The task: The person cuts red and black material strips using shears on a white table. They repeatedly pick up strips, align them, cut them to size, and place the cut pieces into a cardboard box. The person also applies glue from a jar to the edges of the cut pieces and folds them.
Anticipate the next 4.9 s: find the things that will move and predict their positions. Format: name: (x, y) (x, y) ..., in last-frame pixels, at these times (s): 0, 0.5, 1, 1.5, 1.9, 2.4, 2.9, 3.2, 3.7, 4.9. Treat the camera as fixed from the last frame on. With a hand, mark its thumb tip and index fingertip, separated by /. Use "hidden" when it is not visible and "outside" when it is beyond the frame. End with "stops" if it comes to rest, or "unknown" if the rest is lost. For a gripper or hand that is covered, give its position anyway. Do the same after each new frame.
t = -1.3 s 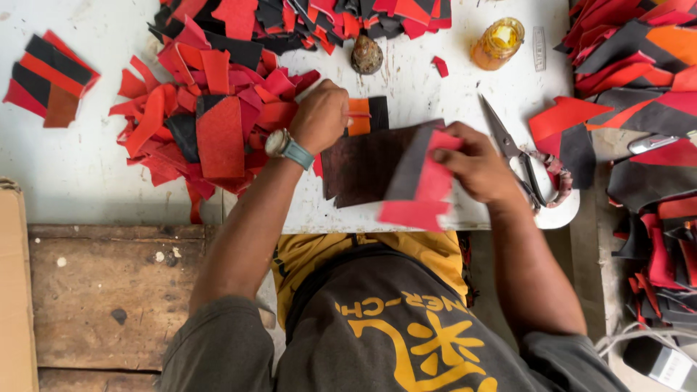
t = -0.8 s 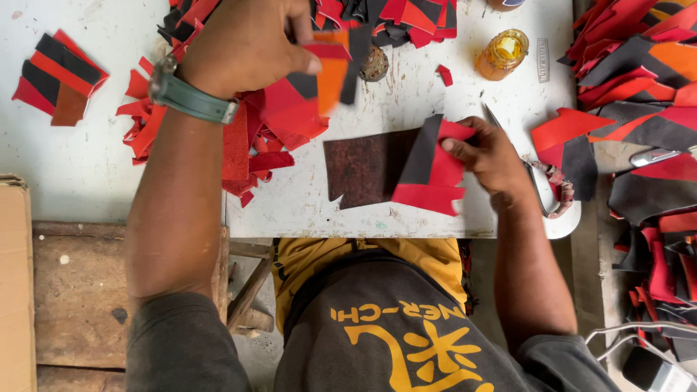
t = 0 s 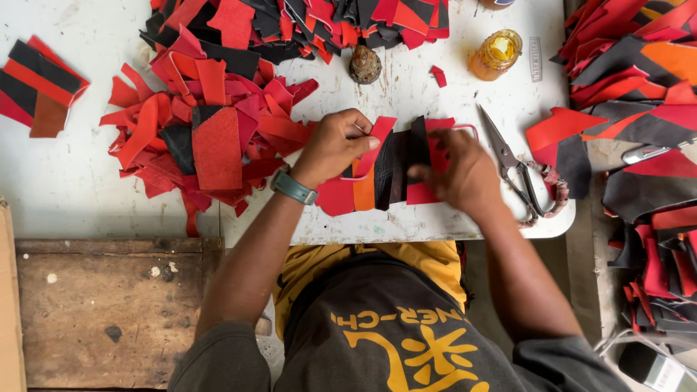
red and dark grey patchwork piece: (425, 161) (422, 149) (435, 159) (427, 145) (425, 139) (429, 132) (414, 127) (407, 125) (411, 132) (401, 127)
narrow red leather strip: (374, 146) (430, 143) (451, 142) (455, 129) (449, 120) (444, 122) (439, 125) (427, 120) (426, 131) (425, 127)
left hand: (376, 143)/(369, 136) (419, 135)/(416, 131) (448, 140)/(443, 134) (446, 126)/(448, 111) (445, 127)/(442, 117) (452, 165)/(447, 166) (440, 110)/(447, 94) (421, 101)/(431, 83) (419, 112)/(434, 84) (417, 108)/(423, 83)
right hand: (415, 173)/(433, 133) (455, 171)/(450, 130) (463, 176)/(459, 133) (464, 147)/(471, 129) (461, 141)/(468, 146) (506, 86)/(518, 43) (491, 88)/(498, 54) (523, 102)/(528, 73) (482, 148)/(482, 88) (447, 161)/(503, 82)

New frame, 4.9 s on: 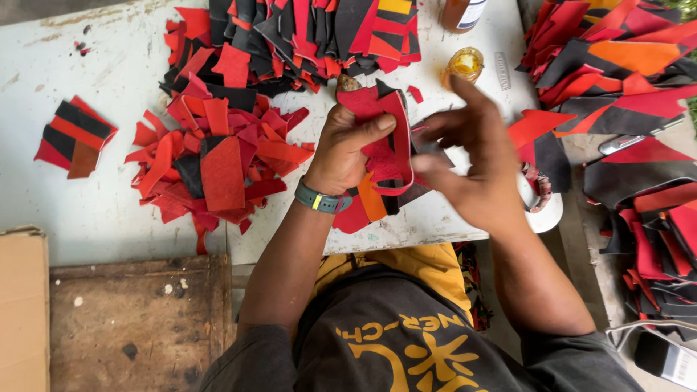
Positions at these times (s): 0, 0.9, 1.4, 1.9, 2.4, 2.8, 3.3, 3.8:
red and dark grey patchwork piece: (379, 139) (372, 152) (386, 143) (379, 129) (379, 129) (386, 137) (386, 163) (384, 167)
narrow red leather strip: (401, 137) (383, 138) (399, 128) (393, 114) (399, 115) (394, 121) (397, 151) (392, 153)
left hand: (391, 122)/(394, 100) (380, 140)/(378, 132) (393, 131)/(390, 120) (393, 123)/(385, 123) (396, 120)/(389, 123) (393, 131)/(391, 120) (392, 163)/(400, 136) (388, 160)/(392, 136)
right hand: (417, 161)/(453, 88) (464, 109)/(469, 76) (466, 123)/(494, 74) (422, 158)/(464, 93) (415, 149)/(475, 82) (430, 162)/(460, 100) (429, 184)/(421, 140) (422, 202)/(417, 155)

